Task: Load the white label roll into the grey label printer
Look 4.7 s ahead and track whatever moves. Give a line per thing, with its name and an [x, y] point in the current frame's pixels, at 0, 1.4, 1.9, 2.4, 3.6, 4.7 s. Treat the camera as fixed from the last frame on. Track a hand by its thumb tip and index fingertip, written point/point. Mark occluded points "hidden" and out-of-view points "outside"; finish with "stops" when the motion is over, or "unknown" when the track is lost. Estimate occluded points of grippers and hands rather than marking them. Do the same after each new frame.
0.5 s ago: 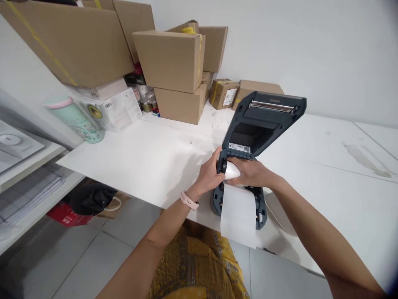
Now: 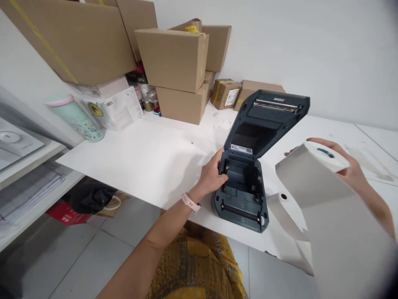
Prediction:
large white label roll: [314, 168] [276, 170] stops
small white paper roll: [280, 202] [348, 204] [244, 178] [244, 184] [238, 189] [238, 189]
right hand: [305, 166]/[304, 143] [339, 199]/[295, 176] [237, 183]/[231, 174] [239, 188]/[229, 182] [232, 205]/[231, 188] [231, 205]/[232, 189]

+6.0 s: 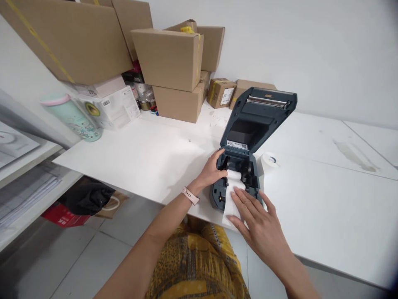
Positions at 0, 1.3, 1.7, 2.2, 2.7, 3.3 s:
grey label printer: [239, 158] [241, 158] [244, 174] [243, 179] stops
left hand: [226, 173]/[226, 149] [232, 211]/[210, 175] [232, 212]/[204, 176] [229, 195]/[214, 169] [226, 197]/[211, 175] [250, 219]/[252, 242]
right hand: [230, 214]/[229, 191] [311, 79]/[284, 87] [280, 195]/[277, 173] [272, 216]/[255, 200] [274, 212]/[253, 199] [263, 206]/[242, 189]

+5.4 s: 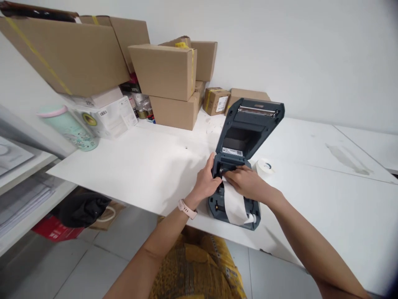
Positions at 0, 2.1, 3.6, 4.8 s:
large white label roll: [263, 169] [256, 170] [233, 179] [233, 179]
small white paper roll: [230, 179] hidden [272, 191] [272, 191]
left hand: [218, 179]/[213, 152] [217, 180]/[214, 153] [216, 180]/[216, 155] [228, 210]/[202, 176]
right hand: [231, 178]/[227, 180] [246, 182]/[240, 162] [222, 227]/[224, 206] [291, 116]/[266, 114]

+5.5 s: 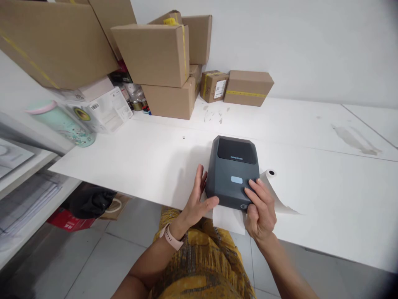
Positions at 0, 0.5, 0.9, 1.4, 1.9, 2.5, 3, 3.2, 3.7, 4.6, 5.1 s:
grey label printer: [233, 172] [233, 173] [234, 172] [234, 172] [234, 172] [234, 172] [233, 172] [238, 167] [234, 153] stops
right hand: [251, 203]/[247, 189] [255, 210]/[242, 192] [261, 207]/[243, 193] [262, 203]/[244, 194] [248, 195]/[235, 180] [234, 191]/[235, 184] [257, 197]/[241, 180] [278, 171]/[260, 148] [291, 42]/[263, 65] [225, 172]/[218, 153] unknown

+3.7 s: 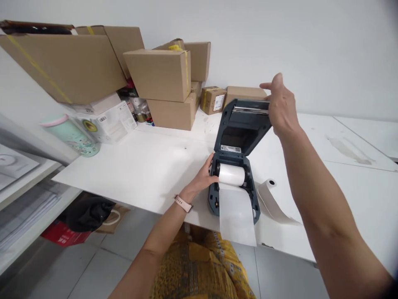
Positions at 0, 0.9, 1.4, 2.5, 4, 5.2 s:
large white label roll: [232, 174] [228, 174] hidden [262, 158] stops
small white paper roll: [269, 186] [269, 186] [269, 186] [269, 184] [227, 181] [229, 182]
right hand: [281, 72]/[258, 87] [227, 182]/[220, 163] unknown

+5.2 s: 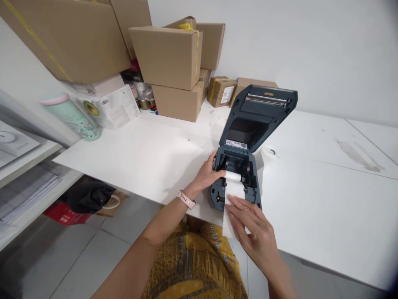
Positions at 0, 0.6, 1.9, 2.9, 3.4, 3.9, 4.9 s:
grey label printer: [238, 158] [238, 158] [238, 180] [239, 192] [240, 186] [248, 177] [240, 156]
left hand: [225, 172]/[220, 151] [233, 209]/[211, 171] [229, 191]/[210, 166] [251, 232]/[243, 245] [216, 214]/[218, 226] [212, 187]/[212, 172] [224, 170]/[216, 144]

